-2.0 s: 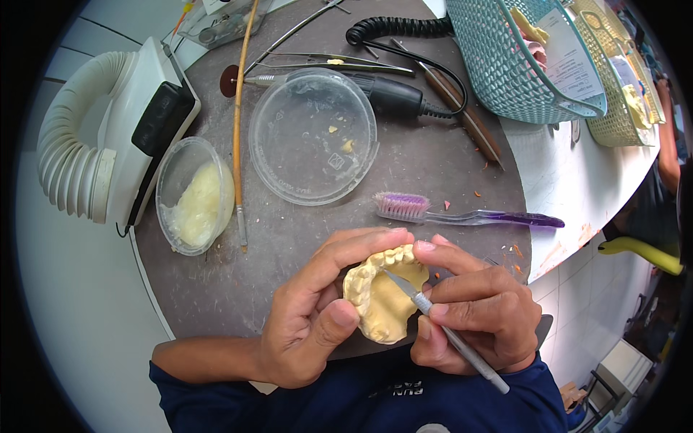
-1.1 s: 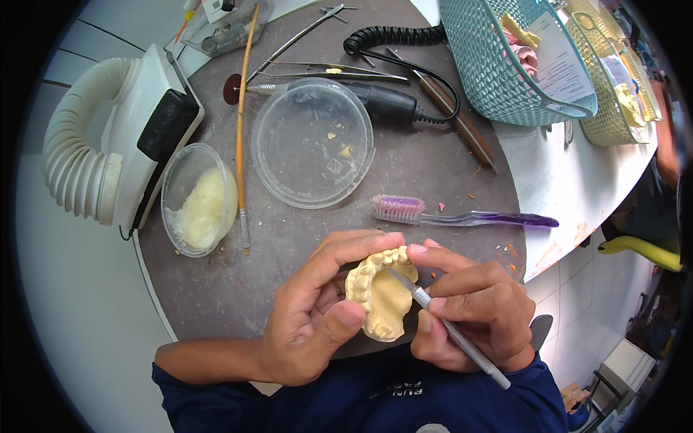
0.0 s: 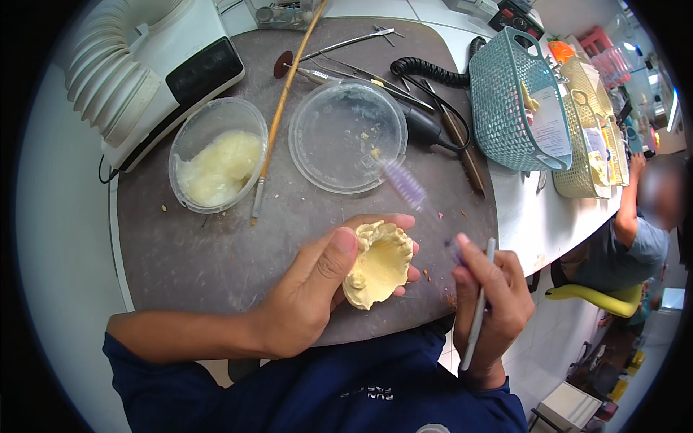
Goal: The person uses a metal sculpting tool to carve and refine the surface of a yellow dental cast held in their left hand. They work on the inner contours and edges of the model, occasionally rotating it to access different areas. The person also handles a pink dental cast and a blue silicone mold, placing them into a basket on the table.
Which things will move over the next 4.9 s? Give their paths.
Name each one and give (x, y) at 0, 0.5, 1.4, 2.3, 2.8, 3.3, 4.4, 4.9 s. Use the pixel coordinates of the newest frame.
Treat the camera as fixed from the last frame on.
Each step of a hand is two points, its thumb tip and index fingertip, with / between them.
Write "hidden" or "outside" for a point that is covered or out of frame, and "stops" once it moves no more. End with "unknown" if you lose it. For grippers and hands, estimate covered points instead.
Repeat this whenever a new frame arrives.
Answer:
yellow upper dental cast with palate: (378, 264) (375, 260) (370, 258) (375, 267) (371, 273) stops
metal sculpting knife: (481, 298) (516, 294) (483, 315) (436, 308) (443, 296) stops
purple toothbrush: (431, 216) (480, 229) (424, 249) (453, 202) stops
left hand: (346, 221)/(402, 225) (351, 237)/(395, 207) (339, 213)/(395, 204) (343, 211)/(405, 227) (349, 214)/(407, 240) (348, 220)/(406, 241) (352, 219)/(406, 244) (351, 220)/(408, 247)
right hand: (456, 269)/(464, 237) (499, 267)/(505, 247) (455, 291)/(456, 260) (406, 301)/(441, 300) (412, 293)/(439, 286) (411, 290)/(433, 284) (412, 299)/(438, 289) (410, 296)/(434, 289)

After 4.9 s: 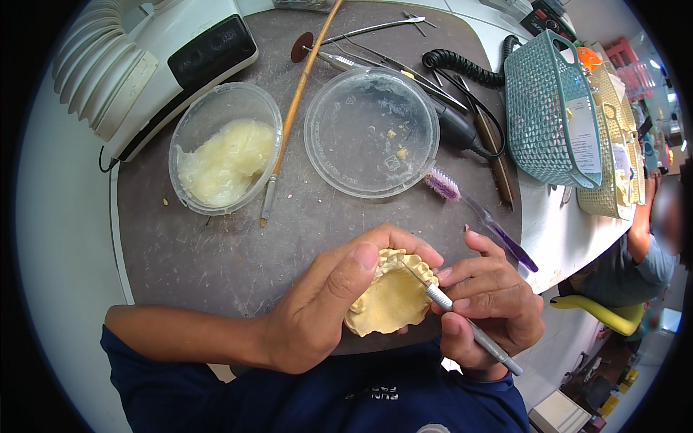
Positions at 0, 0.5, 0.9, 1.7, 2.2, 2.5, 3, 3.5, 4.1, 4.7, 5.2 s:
yellow upper dental cast with palate: (390, 293) (391, 293) (395, 275) (379, 268) (366, 265) (397, 178) (521, 33) (585, 126) (570, 113) stops
yellow horseshoe-shaped lower dental cast: (563, 108) (563, 108) (563, 108) (563, 108) (563, 108) (563, 108) (578, 76) (633, 198) (418, 258) (421, 258) (424, 256)
metal sculpting knife: (462, 319) (489, 325) (517, 268) (464, 324) (500, 266) (610, 233) (592, 105) (646, 261) (552, 297) (465, 335) (448, 324)
purple toothbrush: (481, 214) (481, 214) (482, 216) (413, 272) (441, 222) (453, 230) stops
left hand: (375, 235)/(430, 259) (375, 234)/(430, 259) (368, 224)/(429, 227) (357, 235)/(405, 207) (385, 273)/(402, 217) (404, 151)/(497, 145) (555, 30)/(558, 17) (619, 135)/(595, 123) (414, 248)/(431, 221) (412, 253)/(428, 216) (416, 258)/(429, 214)
right hand: (428, 313)/(455, 309) (468, 331)/(486, 314) (500, 246)/(508, 226) (444, 325)/(435, 287) (483, 257)/(498, 228) (599, 201)/(607, 188) (588, 88)/(585, 77) (629, 226)/(639, 213) (520, 296)/(523, 260) (439, 327)/(464, 318) (422, 316)/(446, 312)

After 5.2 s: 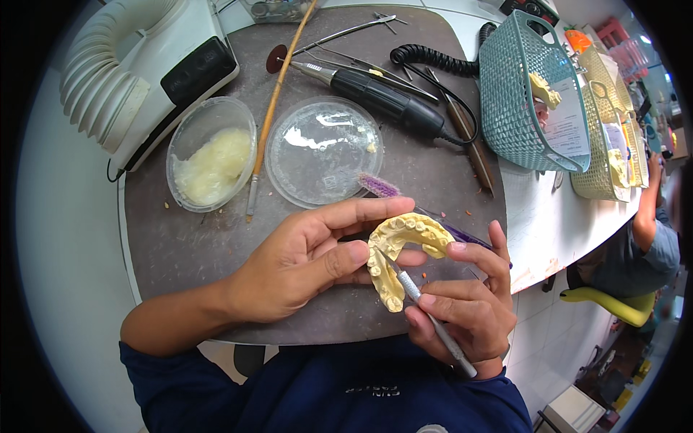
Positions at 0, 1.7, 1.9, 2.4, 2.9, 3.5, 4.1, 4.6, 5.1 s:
yellow horseshoe-shaped lower dental cast: (398, 245) (398, 238) (392, 236) (385, 241) (374, 253) (385, 263) stops
metal sculpting knife: (428, 314) (497, 262) (531, 280) (524, 298) (458, 287) (487, 303) (453, 329) (451, 329) (450, 336)
purple toothbrush: (435, 221) (439, 217) (481, 205) (458, 272) (461, 210) stops
left hand: (379, 244)/(405, 204) (376, 244)/(397, 198) (380, 258)/(397, 193) (387, 295)/(392, 196) (383, 304)/(366, 215) (374, 282)/(383, 242) (378, 282)/(384, 243) (377, 284)/(383, 246) (376, 286)/(385, 253)
right hand: (403, 306)/(422, 301) (473, 248)/(481, 227) (504, 253)/(513, 239) (491, 288)/(500, 257) (410, 294)/(430, 254) (493, 352)/(459, 257) (408, 305)/(438, 302) (407, 303)/(436, 304) (409, 307)/(435, 313)

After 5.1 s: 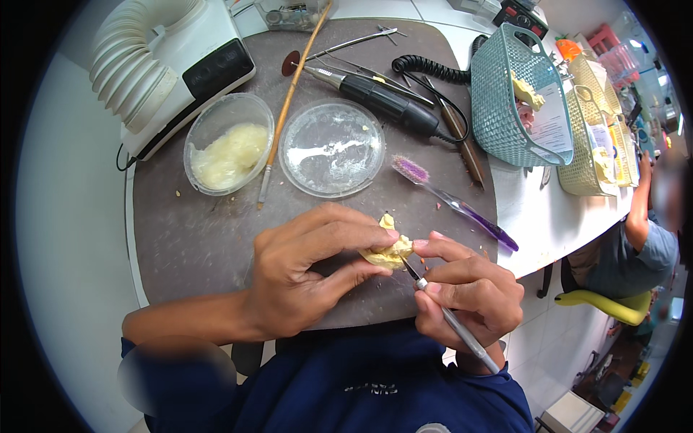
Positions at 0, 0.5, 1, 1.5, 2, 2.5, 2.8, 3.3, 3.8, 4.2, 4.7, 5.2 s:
yellow upper dental cast with palate: (526, 92) (526, 92) (526, 92) (526, 92) (526, 92) (526, 92) (549, 64) (413, 247) (415, 246) (410, 204) (397, 208) (397, 209)
yellow horseshoe-shaped lower dental cast: (387, 248) (388, 233) (393, 214) (387, 203) (386, 200) (374, 208) (367, 195) (338, 173) (355, 187) (369, 202) (371, 207) (374, 211)
metal sculpting knife: (449, 315) (484, 310) (447, 284) (542, 250) (506, 146) (416, 148) stops
left hand: (378, 269)/(387, 235) (379, 260)/(386, 221) (388, 254)/(381, 173) (378, 226)/(387, 175) (363, 209)/(385, 173) (350, 207)/(381, 182) (330, 185)/(363, 151) (316, 182)/(328, 123) (345, 197)/(345, 132) (363, 220)/(362, 145) (365, 222)/(365, 151) (360, 213)/(369, 158)
right hand: (409, 288)/(434, 291) (430, 283)/(449, 270) (411, 254)/(417, 238) (513, 208)/(536, 195) (489, 193)/(506, 178) (543, 116)/(550, 104) (558, 85)/(556, 81) (439, 269)/(445, 243) (447, 275)/(413, 216) (399, 261)/(426, 155) (392, 263)/(408, 157) (389, 270)/(407, 159)

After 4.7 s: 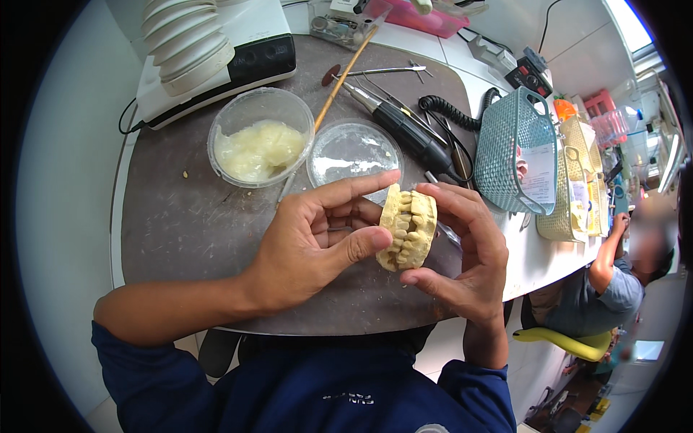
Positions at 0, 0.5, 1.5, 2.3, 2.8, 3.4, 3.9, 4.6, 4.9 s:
yellow horseshoe-shaped lower dental cast: (393, 225) (393, 229) (394, 216) (397, 223) (400, 227) (400, 239) (397, 234) stops
left hand: (392, 238)/(390, 175) (389, 228)/(390, 181) (391, 267)/(383, 165) (386, 274)/(391, 171) (388, 279)/(393, 174) (392, 281)/(397, 192) (396, 263)/(395, 181) (391, 255)/(388, 188) (394, 256)/(389, 187)
right hand: (400, 277)/(430, 188) (398, 283)/(426, 189) (407, 266)/(429, 195) (415, 261)/(424, 186) (417, 267)/(431, 183) (410, 277)/(424, 189) (396, 283)/(426, 185) (397, 291)/(423, 195) (400, 291)/(427, 191)

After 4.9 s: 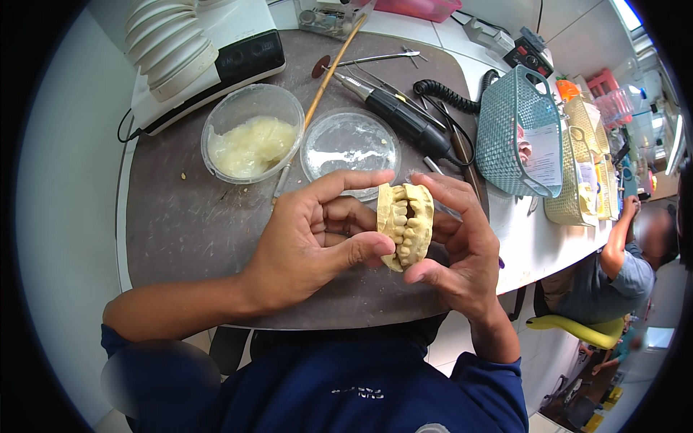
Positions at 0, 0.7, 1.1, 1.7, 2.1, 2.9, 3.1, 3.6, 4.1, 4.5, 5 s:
yellow upper dental cast with palate: (417, 225) (409, 212) (412, 211) (397, 205) (403, 206) (389, 187) (385, 188) (383, 189) (387, 191) (372, 190) (365, 191)
yellow horseshoe-shaped lower dental cast: (391, 224) (383, 220) (384, 220) (386, 228) (396, 232) (386, 211) (383, 212) (385, 216) (386, 219) (369, 217) (363, 220)
left hand: (391, 246)/(385, 175) (389, 246)/(367, 180) (377, 233)/(371, 182) (375, 237)/(360, 203) (385, 249)/(378, 213) (369, 220)/(397, 165) (365, 222)/(390, 170) (362, 225)/(383, 170) (375, 245)/(371, 175) (362, 238)/(369, 176) (360, 240)/(365, 176)
right hand: (401, 282)/(424, 177) (404, 251)/(421, 189) (410, 251)/(422, 191) (382, 271)/(415, 195) (399, 248)/(427, 201) (410, 213)/(412, 164) (406, 215)/(412, 166) (408, 218)/(413, 171) (408, 236)/(414, 176) (447, 183)/(461, 174) (448, 194)/(445, 176)

